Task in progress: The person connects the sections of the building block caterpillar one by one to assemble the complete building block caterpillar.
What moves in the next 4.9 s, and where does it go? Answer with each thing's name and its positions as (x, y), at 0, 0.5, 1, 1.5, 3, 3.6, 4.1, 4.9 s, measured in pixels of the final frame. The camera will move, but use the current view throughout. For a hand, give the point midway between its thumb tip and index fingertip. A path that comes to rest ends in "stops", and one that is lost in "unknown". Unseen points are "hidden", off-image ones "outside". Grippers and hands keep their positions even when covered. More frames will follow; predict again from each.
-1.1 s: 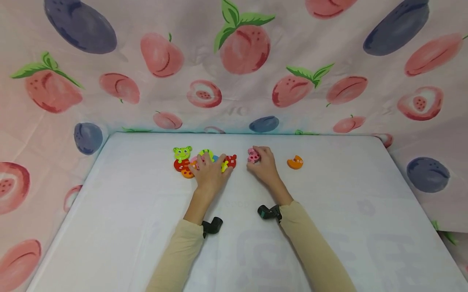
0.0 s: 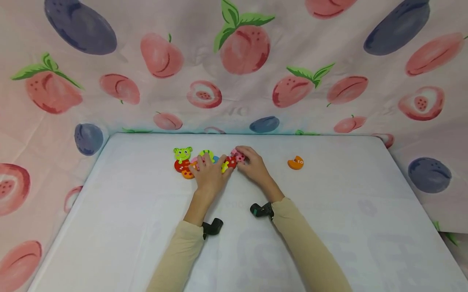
orange caterpillar tail block: (295, 163) (295, 163) (295, 163) (295, 163) (295, 163) (295, 163) (296, 163) (281, 161)
right hand: (238, 155) (238, 154) (237, 154) (237, 154) (239, 160) (294, 155) (295, 159) (279, 159)

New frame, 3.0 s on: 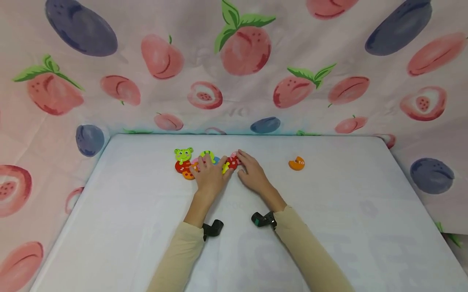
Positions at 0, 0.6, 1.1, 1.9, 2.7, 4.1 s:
pink spotted caterpillar block: (236, 157) (238, 158) (238, 158) (238, 158) (238, 158) (260, 159)
orange caterpillar tail block: (296, 164) (296, 164) (297, 164) (282, 162) (247, 165) (267, 167)
colorful block caterpillar with green head: (206, 163) (206, 163) (206, 163) (206, 163) (206, 163) (228, 164)
left hand: (230, 162) (231, 163) (231, 163) (231, 163) (231, 163) (213, 167)
right hand: (239, 161) (295, 156) (296, 159) (280, 160) (244, 163) (266, 168)

